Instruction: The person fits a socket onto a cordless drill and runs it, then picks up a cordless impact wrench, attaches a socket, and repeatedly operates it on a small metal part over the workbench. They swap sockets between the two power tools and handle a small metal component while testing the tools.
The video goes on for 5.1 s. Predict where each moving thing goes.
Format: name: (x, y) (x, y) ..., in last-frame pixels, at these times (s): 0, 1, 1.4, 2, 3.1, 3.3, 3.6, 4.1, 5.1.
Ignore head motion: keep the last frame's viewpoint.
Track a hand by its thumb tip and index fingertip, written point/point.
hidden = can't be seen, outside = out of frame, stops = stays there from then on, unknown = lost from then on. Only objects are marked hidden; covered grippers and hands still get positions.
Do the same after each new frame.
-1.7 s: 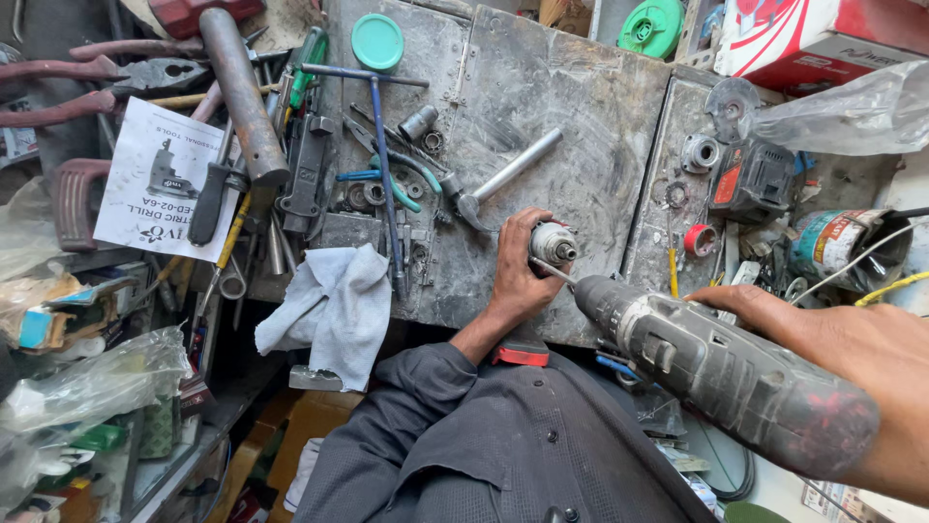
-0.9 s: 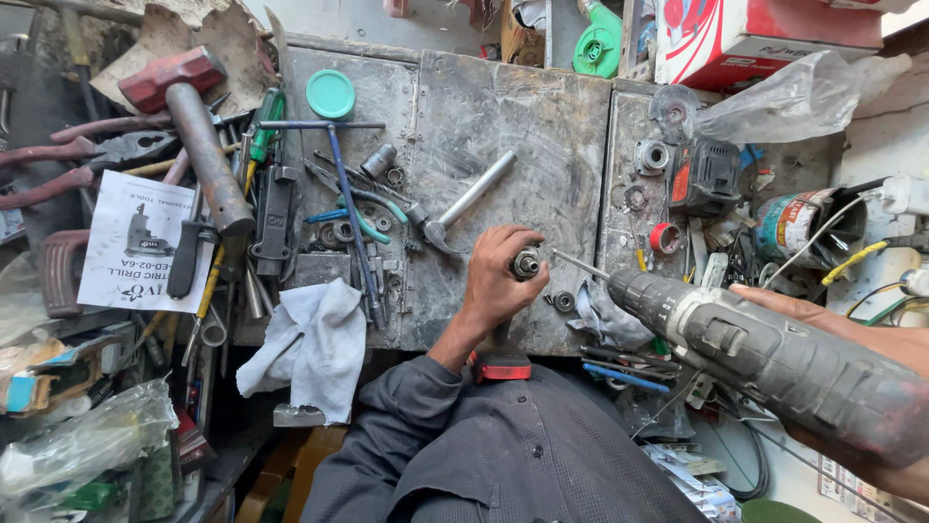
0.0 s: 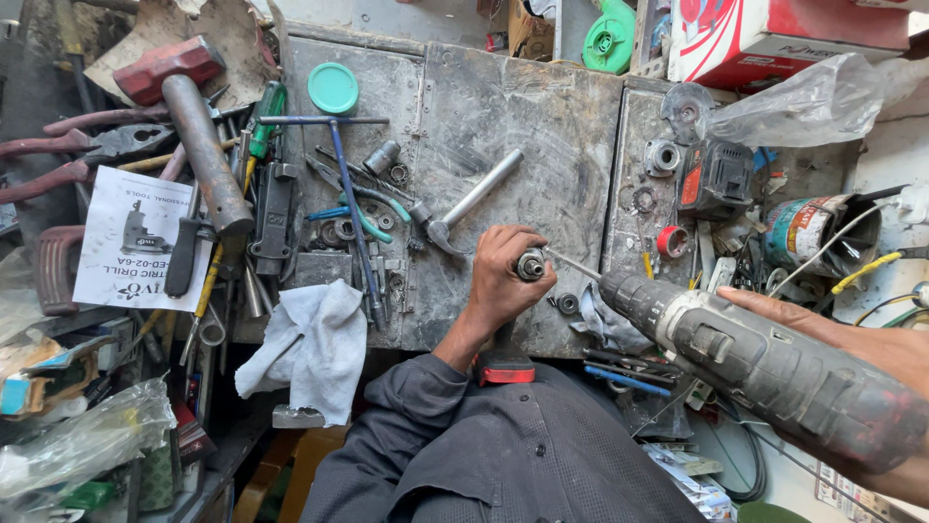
grey cordless drill: (743, 353) (726, 326) (715, 340) (703, 344) (745, 377) (729, 379) (693, 400) (666, 420) (704, 377)
red and grey impact wrench: (524, 282) (527, 287) (525, 292) (522, 294) (535, 275) (534, 276) (525, 281) (521, 287) (493, 265)
left hand: (548, 268)/(542, 245) (545, 273)/(541, 237) (543, 282)/(538, 246) (541, 282)/(537, 251) (572, 284)/(535, 229) (571, 287)/(536, 233) (563, 293)/(522, 240) (538, 292)/(516, 242) (523, 260)/(495, 209)
right hand: (749, 406)/(712, 298) (746, 393)/(712, 269) (740, 403)/(698, 282) (736, 400)/(690, 285) (771, 428)/(706, 346) (752, 446)/(711, 318) (718, 436)/(662, 315) (702, 470)/(633, 335) (684, 442)/(667, 326)

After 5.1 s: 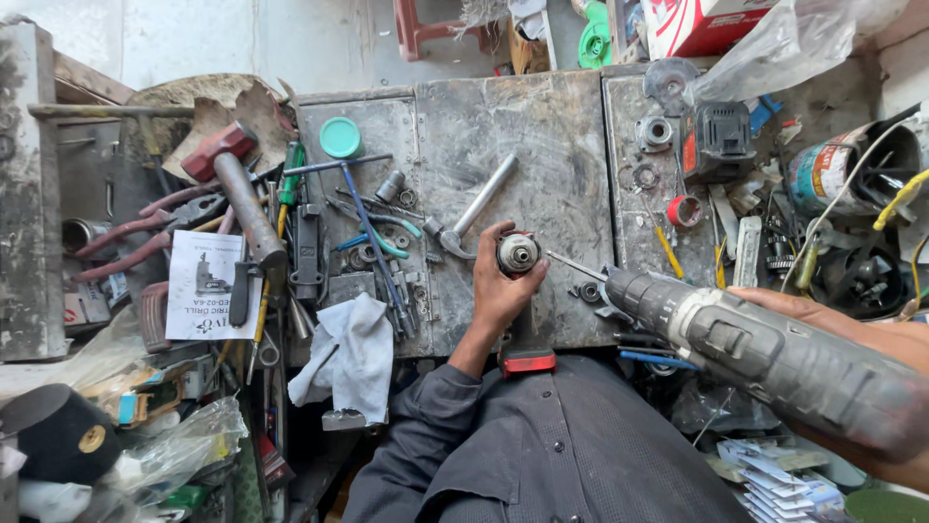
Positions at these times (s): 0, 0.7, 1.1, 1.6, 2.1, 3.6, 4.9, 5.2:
grey cordless drill: (755, 346) (699, 285) (688, 275) (665, 236) (716, 269) (627, 282) (635, 275) (645, 277)
red and grey impact wrench: (520, 270) (522, 265) (525, 267) (535, 274) (516, 264) (511, 259) (510, 253) (506, 252)
left hand: (547, 261)/(512, 218) (543, 250)/(531, 229) (546, 254)/(535, 232) (554, 261)/(531, 239) (546, 251)/(519, 227) (528, 237)/(516, 222) (539, 249)/(474, 210) (547, 264)/(467, 227)
right hand: (747, 419)/(704, 299) (698, 352)/(668, 240) (701, 349)/(655, 229) (718, 299)/(626, 202) (727, 330)/(687, 230) (643, 261)/(608, 220) (659, 254)/(627, 216) (668, 259)/(632, 219)

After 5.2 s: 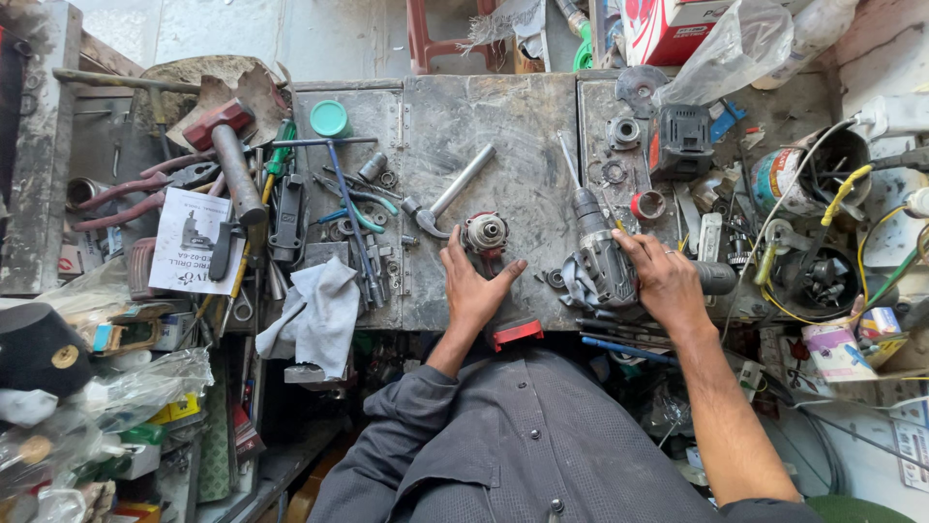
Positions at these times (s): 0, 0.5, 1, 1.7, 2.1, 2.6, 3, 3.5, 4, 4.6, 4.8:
red and grey impact wrench: (488, 247) (480, 243) (485, 255) (498, 261) (502, 261) (505, 262) (504, 262) (503, 265) (505, 262) stops
left hand: (526, 260)/(453, 222) (516, 264)/(451, 217) (511, 287)/(462, 230) (528, 275)/(459, 226) (531, 277)/(462, 227) (534, 278)/(467, 227) (535, 277)/(466, 228) (535, 281)/(467, 231) (538, 277)/(468, 228) (536, 266)/(469, 215) (537, 268)/(471, 215)
right hand: (645, 263)/(610, 220) (639, 281)/(606, 224) (573, 269)/(572, 247) (517, 260)/(519, 249) (519, 247)/(521, 234) (519, 262)/(515, 249) (527, 270)/(515, 253) (569, 246)/(569, 234) (542, 268)/(548, 260) (469, 224)/(462, 217) (468, 228)/(462, 221)

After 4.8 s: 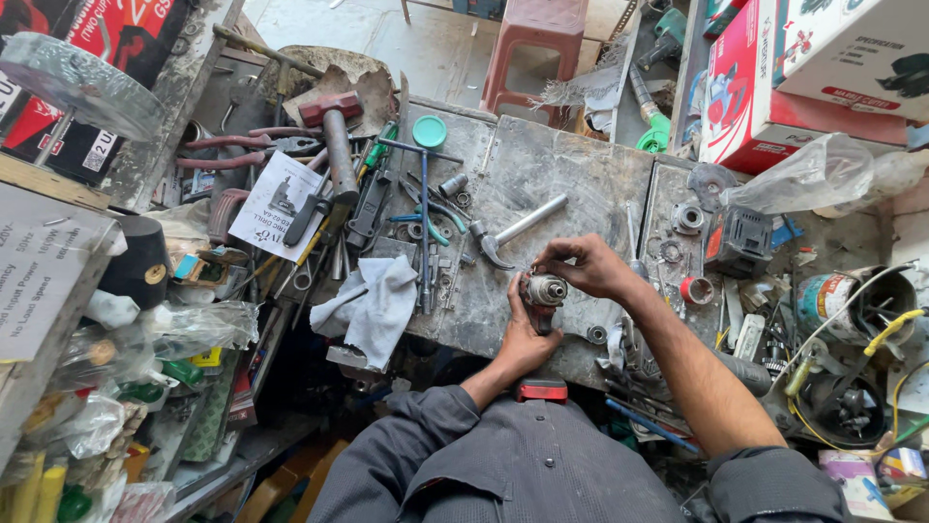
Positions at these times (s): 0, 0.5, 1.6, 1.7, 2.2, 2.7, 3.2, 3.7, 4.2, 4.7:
grey cordless drill: (647, 341) (647, 341) (645, 351) (643, 349) (712, 322) (764, 399) (730, 403) (704, 372) (691, 365) (773, 374)
left hand: (567, 321)/(517, 254) (563, 324)/(515, 259) (573, 331)/(513, 265) (579, 325)/(521, 256) (581, 306)/(532, 245) (580, 312)/(535, 254) (580, 314)/(539, 256) (579, 316)/(550, 260) stops
right hand: (521, 264)/(516, 256) (547, 279)/(521, 267) (671, 377)/(660, 314) (668, 372)/(657, 303) (701, 364)/(717, 306) (773, 471)/(767, 426) (745, 469)/(710, 368) (740, 444)/(704, 333) (752, 442)/(686, 325) (781, 435)/(730, 321)

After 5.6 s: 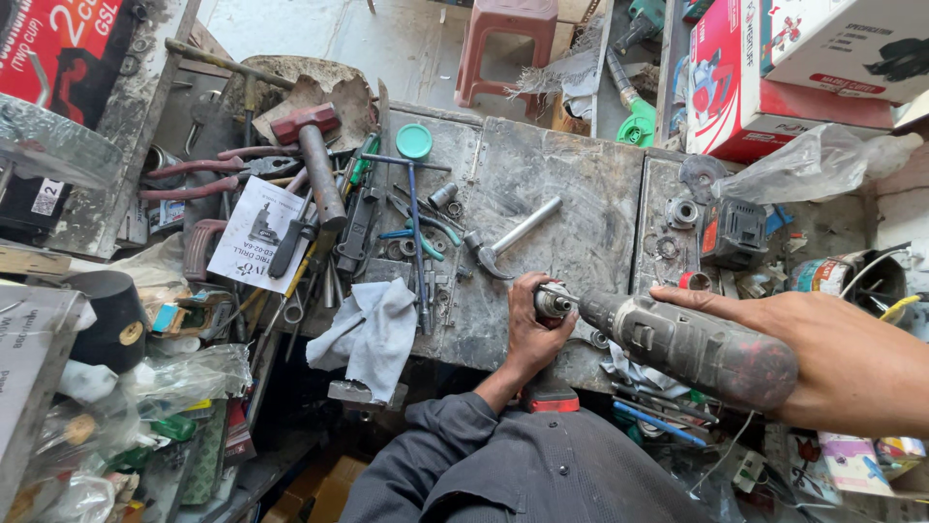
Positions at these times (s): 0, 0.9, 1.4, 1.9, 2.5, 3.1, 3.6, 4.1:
grey cordless drill: (682, 341) (684, 314) (684, 279) (755, 328) (639, 335) stops
red and grey impact wrench: (552, 312) (549, 314) (542, 314) (539, 311) (522, 304) (520, 290) (502, 273) (500, 253)
black and red battery pack: (734, 232) (734, 232) (734, 232) (734, 232) (734, 232) (738, 232) (731, 266) (672, 318)
left hand: (577, 309)/(552, 273) (574, 311)/(531, 263) (568, 313)/(524, 261) (569, 318)/(511, 268) (545, 320)/(498, 282) (544, 325)/(485, 262) (517, 321)/(449, 244) (522, 295)/(494, 246)
right hand: (709, 391)/(647, 280) (709, 392)/(659, 277) (692, 385)/(635, 278) (732, 399)/(702, 305) (626, 357)/(615, 296) (689, 240)/(791, 214) (698, 259)/(787, 243) (728, 314)/(696, 280)

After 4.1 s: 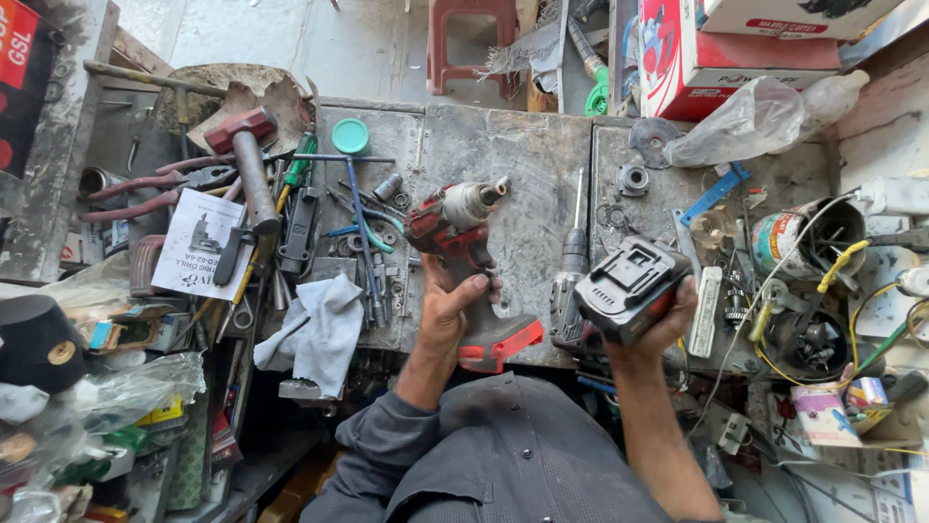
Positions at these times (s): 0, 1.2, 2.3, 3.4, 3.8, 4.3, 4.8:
red and grey impact wrench: (459, 240) (464, 247) (466, 305) (464, 335) (466, 339) (455, 350) (481, 363)
black and red battery pack: (631, 288) (584, 317) (568, 342) (560, 347) (561, 347) (567, 364) (588, 352)
left hand: (483, 279)/(454, 232) (500, 271)/(504, 225) (518, 325)/(514, 317) (518, 362)/(505, 345) (525, 367)/(507, 350) (502, 400)/(500, 371) (506, 389)/(497, 367)
right hand: (694, 278)/(663, 246) (627, 303)/(606, 260) (606, 341)/(590, 286) (598, 351)/(581, 291) (600, 355)/(585, 293) (593, 394)/(600, 314) (615, 345)/(619, 287)

